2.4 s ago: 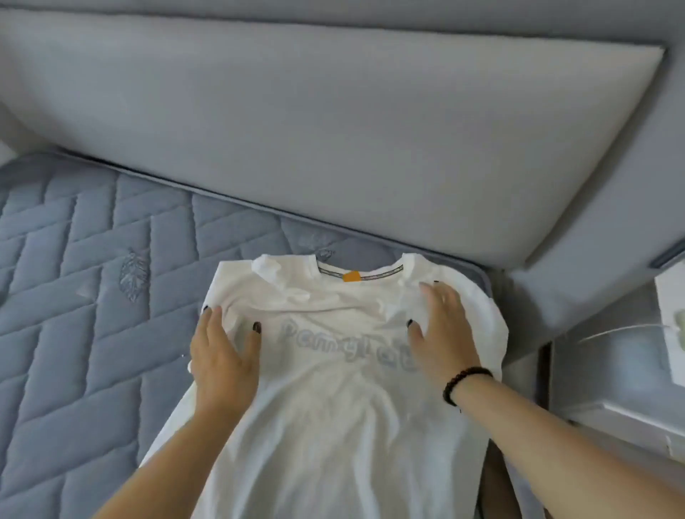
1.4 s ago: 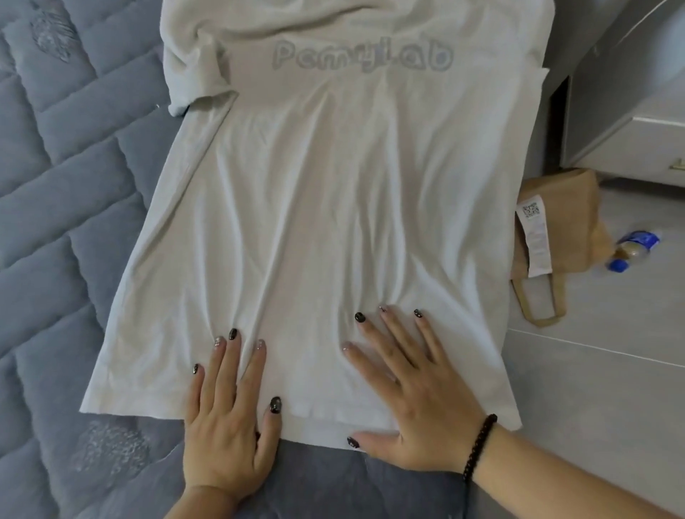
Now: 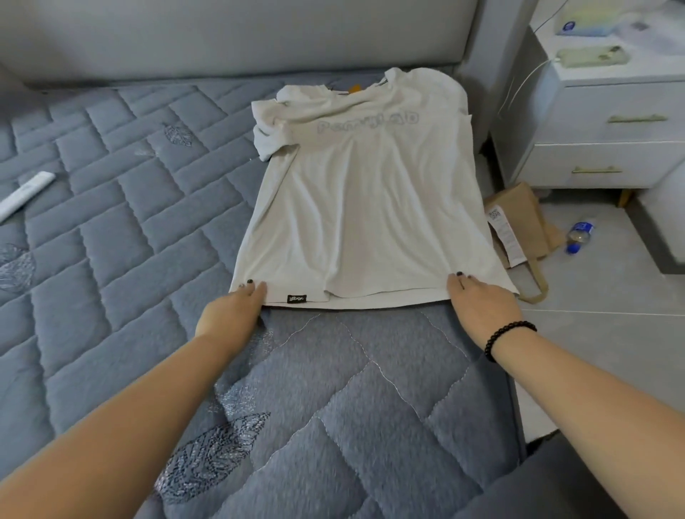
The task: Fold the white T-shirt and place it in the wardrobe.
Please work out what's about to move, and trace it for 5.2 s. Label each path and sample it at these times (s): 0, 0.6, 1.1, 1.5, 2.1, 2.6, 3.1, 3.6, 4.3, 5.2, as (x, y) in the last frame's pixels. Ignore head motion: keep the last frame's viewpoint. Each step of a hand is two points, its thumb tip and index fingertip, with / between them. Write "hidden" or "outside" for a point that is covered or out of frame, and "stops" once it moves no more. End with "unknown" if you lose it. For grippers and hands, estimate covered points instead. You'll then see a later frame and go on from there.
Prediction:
white T-shirt: (366, 193) (357, 245) (351, 254) (350, 254) (355, 266) (363, 268) (362, 270) (364, 269) (346, 309) (343, 303)
left hand: (243, 310)/(261, 276) (169, 413)/(205, 370) (307, 418)/(331, 372) (259, 445)/(295, 425) (265, 457)/(276, 424) (212, 418)/(213, 402) (201, 414)/(211, 374) (174, 405)/(191, 352) (114, 467)/(138, 410) (408, 340)/(394, 297)
right hand: (469, 297)/(455, 266) (473, 423)/(450, 381) (518, 439)/(493, 399) (528, 424)/(504, 402) (525, 447)/(517, 405) (537, 427)/(529, 383) (543, 434)/(524, 421) (547, 431)/(527, 410) (554, 501)/(531, 462) (487, 366)/(490, 346)

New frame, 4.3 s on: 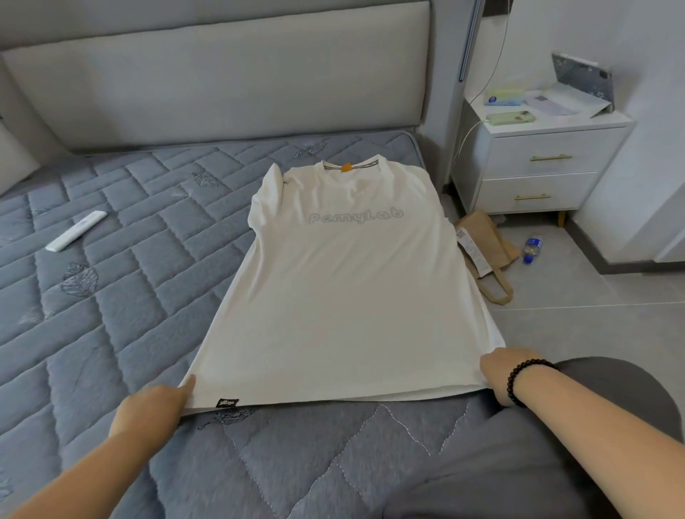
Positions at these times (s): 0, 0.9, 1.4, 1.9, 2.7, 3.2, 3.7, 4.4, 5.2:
white T-shirt: (351, 284) (349, 278) (351, 256) (345, 252) (341, 252) (359, 254) (365, 262) (348, 265) (345, 276)
left hand: (183, 402)/(198, 362) (398, 299)/(385, 274) (419, 228)/(413, 208) (421, 229)/(420, 208) (396, 208)/(394, 202) (417, 185)/(405, 201) (419, 179)/(411, 181) (381, 187)/(377, 183) (368, 202)/(357, 197)
right hand: (507, 383)/(492, 369) (455, 309)/(456, 299) (445, 233)/(438, 243) (454, 223)/(454, 220) (422, 208)/(419, 207) (413, 210)/(410, 202) (411, 215)/(408, 216) (408, 228)/(401, 207) (387, 231)/(392, 233)

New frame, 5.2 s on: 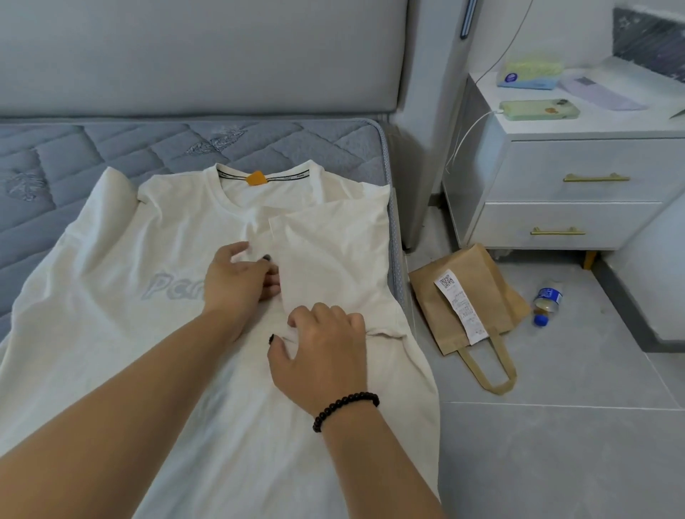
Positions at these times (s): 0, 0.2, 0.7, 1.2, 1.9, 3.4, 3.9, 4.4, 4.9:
white T-shirt: (236, 375) (218, 368) (218, 368) (218, 368) (206, 294) (214, 306) (193, 335) stops
left hand: (265, 259)/(249, 244) (185, 277)/(195, 264) (56, 277)/(31, 274) (14, 264)/outside (38, 263)/(50, 252) (100, 286)/(116, 281) (119, 301)/(94, 326) (129, 277)/(140, 266) (194, 181)/(190, 169)
right hand: (280, 339)/(295, 339) (271, 350)/(277, 308) (170, 377)/(188, 332) (114, 257)/(122, 255) (31, 209)/(27, 208) (191, 187)/(179, 191) (166, 271)/(170, 234) (183, 270)/(210, 233) (195, 266)/(210, 231)

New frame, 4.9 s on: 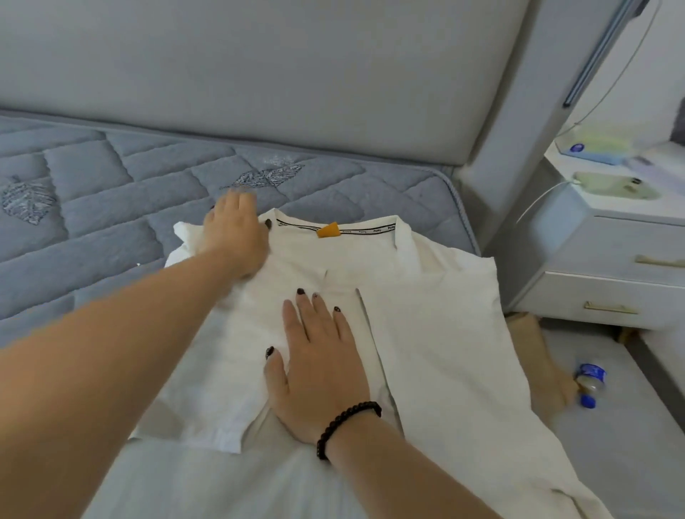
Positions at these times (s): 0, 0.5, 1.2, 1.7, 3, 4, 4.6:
white T-shirt: (332, 407) (332, 407) (340, 420) outside outside outside outside
left hand: (257, 225)/(249, 207) (263, 229)/(246, 212) (253, 252)/(244, 244) (150, 496)/(194, 428) unknown
right hand: (272, 348)/(287, 296) (412, 230)/(410, 200) (417, 252)/(418, 239) (496, 506)/(483, 488) unknown

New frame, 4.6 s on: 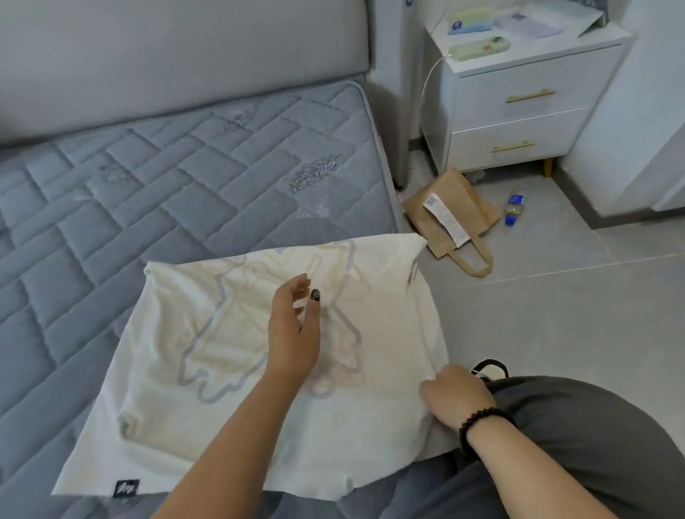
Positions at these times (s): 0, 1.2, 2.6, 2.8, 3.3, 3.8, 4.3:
white T-shirt: (273, 364) (261, 368) (356, 355) (361, 360) (239, 369) (251, 379) (247, 389)
left hand: (313, 296)/(307, 278) (320, 330)/(315, 294) (439, 238)/(430, 234) (451, 214)/(465, 220) (213, 254)/(226, 251) (180, 345)/(178, 345) (164, 422)/(150, 450)
right hand: (430, 386)/(433, 397) (407, 348)/(415, 344) (498, 365)/(494, 357) (504, 366)/(494, 351) (189, 396)/(195, 393) (222, 423)/(209, 398) (289, 436)/(320, 410)

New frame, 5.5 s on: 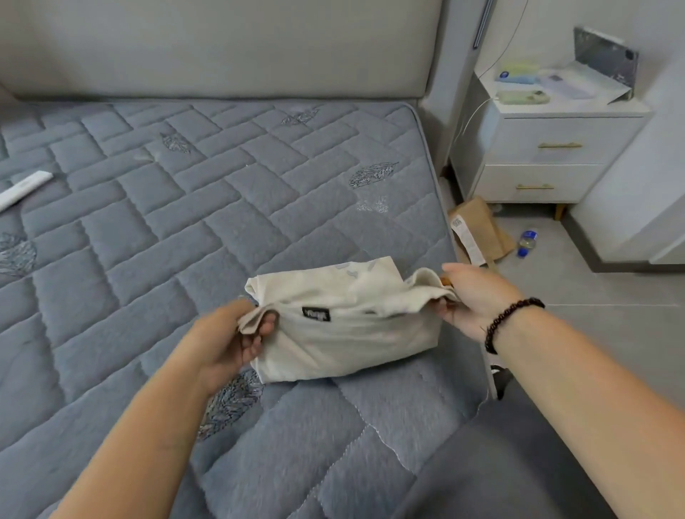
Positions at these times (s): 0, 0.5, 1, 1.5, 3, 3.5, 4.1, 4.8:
white T-shirt: (342, 326) (332, 302) (336, 299) (336, 299) (574, 279) outside hidden hidden
left hand: (260, 313)/(272, 314) (274, 329)/(274, 354) (338, 313)/(330, 275) (331, 312)/(308, 283) (488, 244)/(491, 235) outside outside unknown
right hand: (433, 283)/(434, 269) (396, 296)/(405, 304) (380, 290)/(358, 267) (354, 302)/(371, 266) (639, 282)/(635, 268) outside unknown

